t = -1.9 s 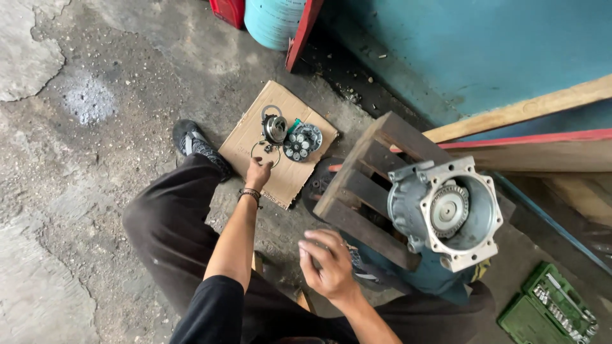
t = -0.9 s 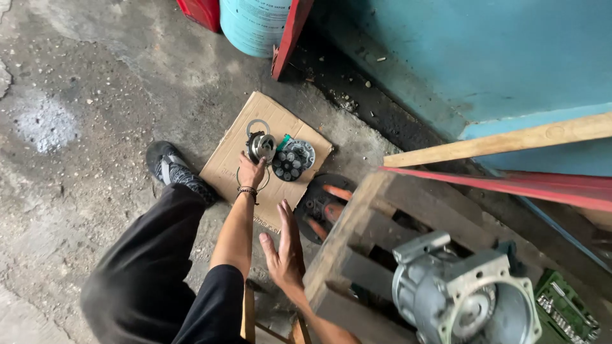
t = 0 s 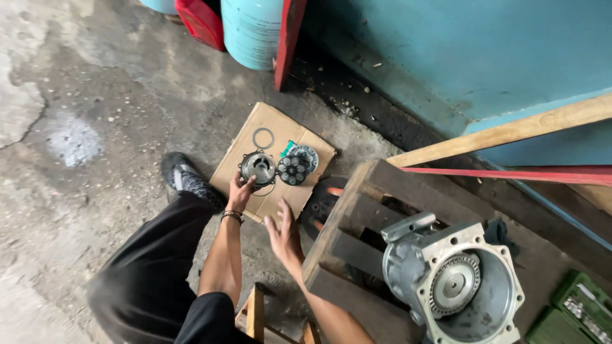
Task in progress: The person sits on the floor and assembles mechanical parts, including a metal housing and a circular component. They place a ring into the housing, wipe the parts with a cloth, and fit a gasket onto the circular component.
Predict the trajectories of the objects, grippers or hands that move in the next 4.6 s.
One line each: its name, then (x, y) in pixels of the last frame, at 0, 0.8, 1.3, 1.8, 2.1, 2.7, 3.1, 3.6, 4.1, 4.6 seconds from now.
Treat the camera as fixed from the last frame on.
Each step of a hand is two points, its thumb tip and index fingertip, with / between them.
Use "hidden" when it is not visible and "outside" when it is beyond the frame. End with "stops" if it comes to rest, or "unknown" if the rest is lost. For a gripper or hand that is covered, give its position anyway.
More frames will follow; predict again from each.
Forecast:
round metal flanged cover: (258, 169) (240, 185) (228, 224) (277, 319) outside outside outside outside outside outside
dark green cloth: (499, 234) (499, 234) (499, 234) (499, 234) (499, 234) (499, 234) (499, 234) (499, 234) (494, 304) (517, 289)
left hand: (254, 173)/(249, 171) (232, 200)/(226, 187) (224, 269)/(207, 237) (165, 316)/(169, 302) outside/(249, 330) outside/(342, 329) outside/(380, 331) outside outside (492, 343)/(528, 325)
right hand: (266, 216)/(281, 198) (244, 191)/(261, 179) (231, 223)/(250, 194) (281, 339)/(293, 296) outside outside outside outside outside outside

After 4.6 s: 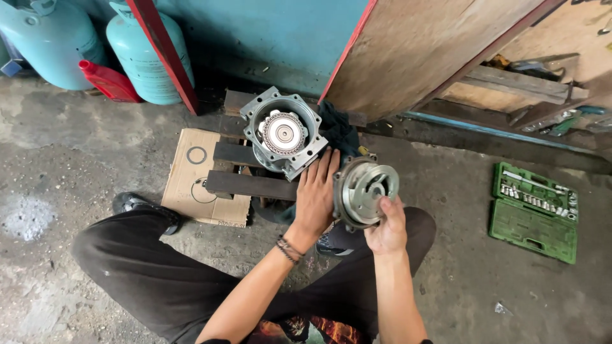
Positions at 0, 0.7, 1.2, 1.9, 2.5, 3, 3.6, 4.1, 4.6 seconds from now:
round metal flanged cover: (367, 192) (311, 211) (228, 184) (219, 168) (224, 166) (227, 167) (225, 157) stops
dark green cloth: (338, 139) (341, 178) stops
left hand: (337, 180)/(338, 148) (276, 223)/(281, 207) (207, 194)/(188, 167) (198, 166)/(191, 142) (201, 165)/(198, 140) (184, 158)/(197, 135) (161, 155)/(165, 154) (192, 169)/(189, 169) (210, 173)/(203, 161)
right hand: (385, 201)/(379, 187) (324, 217)/(326, 188) (230, 194)/(251, 161) (210, 177)/(245, 155) (237, 187)/(248, 174) (252, 188)/(253, 187) (259, 190)/(257, 190) (199, 214)/(196, 216) (204, 199)/(205, 196)

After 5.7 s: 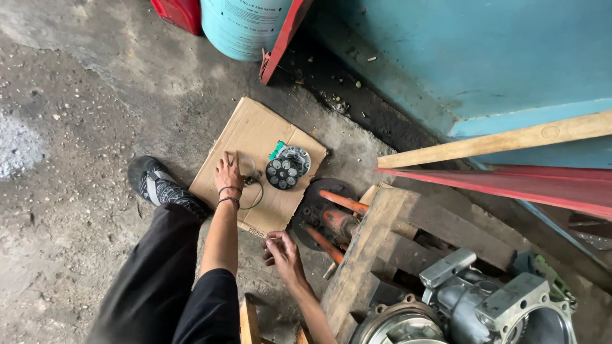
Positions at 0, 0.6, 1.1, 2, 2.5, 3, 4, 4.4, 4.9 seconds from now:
flat metal ring washer: hidden hidden (249, 181) (258, 184) (253, 188) (252, 185) (253, 185) (258, 187) (267, 182)
left hand: (241, 177)/(235, 150) (235, 163)/(231, 160) (244, 178)/(241, 165) (246, 173)/(243, 173) (243, 172)/(239, 172) (244, 171)/(241, 162) (250, 171)/(246, 168) (256, 184)/(253, 171) (261, 183)/(261, 179)
right hand: (269, 243)/(267, 237) (270, 246)/(268, 242) (270, 249)/(269, 244) (269, 256)/(270, 250) (272, 254)/(271, 248) (276, 258)/(275, 250) (266, 240)/(268, 235) (275, 217)/(277, 214) (279, 212)/(287, 205)

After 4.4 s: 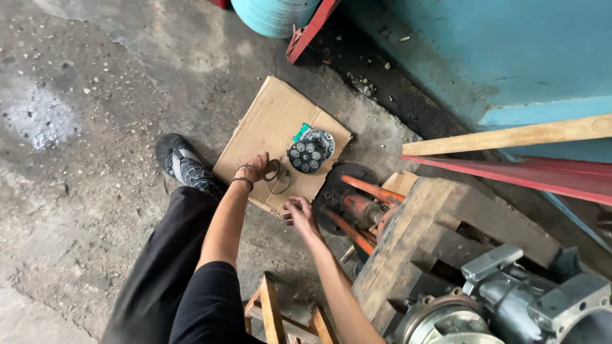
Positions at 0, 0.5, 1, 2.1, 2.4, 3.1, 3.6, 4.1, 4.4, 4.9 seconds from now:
flat metal ring washer: (271, 170) (281, 165) (289, 188) outside outside outside outside outside outside outside
dark green cloth: (569, 263) (569, 263) (569, 263) (569, 263) (569, 263) (569, 263) outside outside outside outside
left hand: (269, 167)/(267, 153) (274, 166)/(274, 162) (281, 181)/(280, 183) outside outside outside/(354, 334) outside/(376, 327) outside outside outside
right hand: (287, 202)/(290, 198) (291, 196)/(300, 189) (297, 192)/(297, 190) outside outside (387, 322)/(396, 306) (419, 329)/(410, 335) outside outside outside

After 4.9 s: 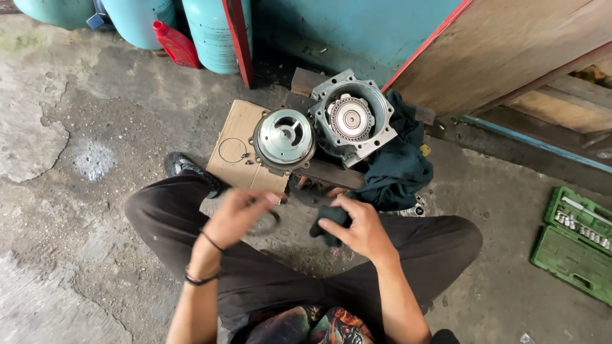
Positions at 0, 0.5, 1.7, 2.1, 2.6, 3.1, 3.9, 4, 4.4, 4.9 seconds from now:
flat metal ring washer: (262, 221) (253, 176) (257, 176) (251, 166) (262, 182) (264, 185) (270, 187) stops
dark green cloth: (390, 179) (392, 173) (390, 170) (390, 173) (392, 169) (387, 171) (380, 171) stops
left hand: (276, 201)/(277, 209) (251, 139)/(258, 144) (250, 142)/(257, 150) (258, 119)/(265, 127) (251, 139)/(251, 139) (251, 152)/(261, 165) (258, 157)/(263, 169) stops
right hand: (321, 224)/(330, 213) (329, 208)/(336, 200) (309, 180)/(318, 166) (293, 167)/(300, 165) (302, 164)/(302, 156) (311, 162)/(317, 151) (278, 158)/(281, 149) (271, 164)/(267, 158) (278, 158)/(275, 151) (269, 163)/(266, 157)

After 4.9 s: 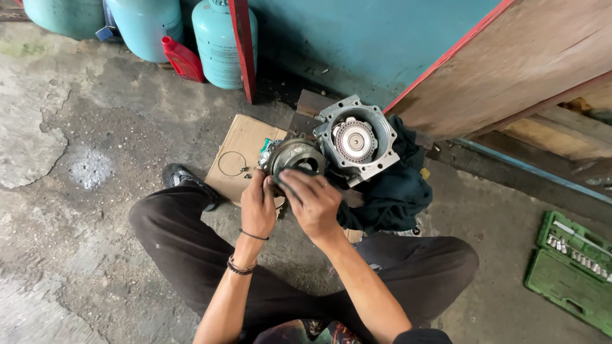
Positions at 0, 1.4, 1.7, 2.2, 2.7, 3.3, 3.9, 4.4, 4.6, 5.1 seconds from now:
right hand: (281, 181)/(279, 175) (311, 184)/(312, 168) (306, 173)/(309, 158) (321, 194)/(319, 178) (293, 207)/(290, 191) (298, 193)/(298, 175) (327, 195)/(327, 181) (315, 186)/(310, 173) (318, 181)/(311, 168) (319, 182)/(317, 167)

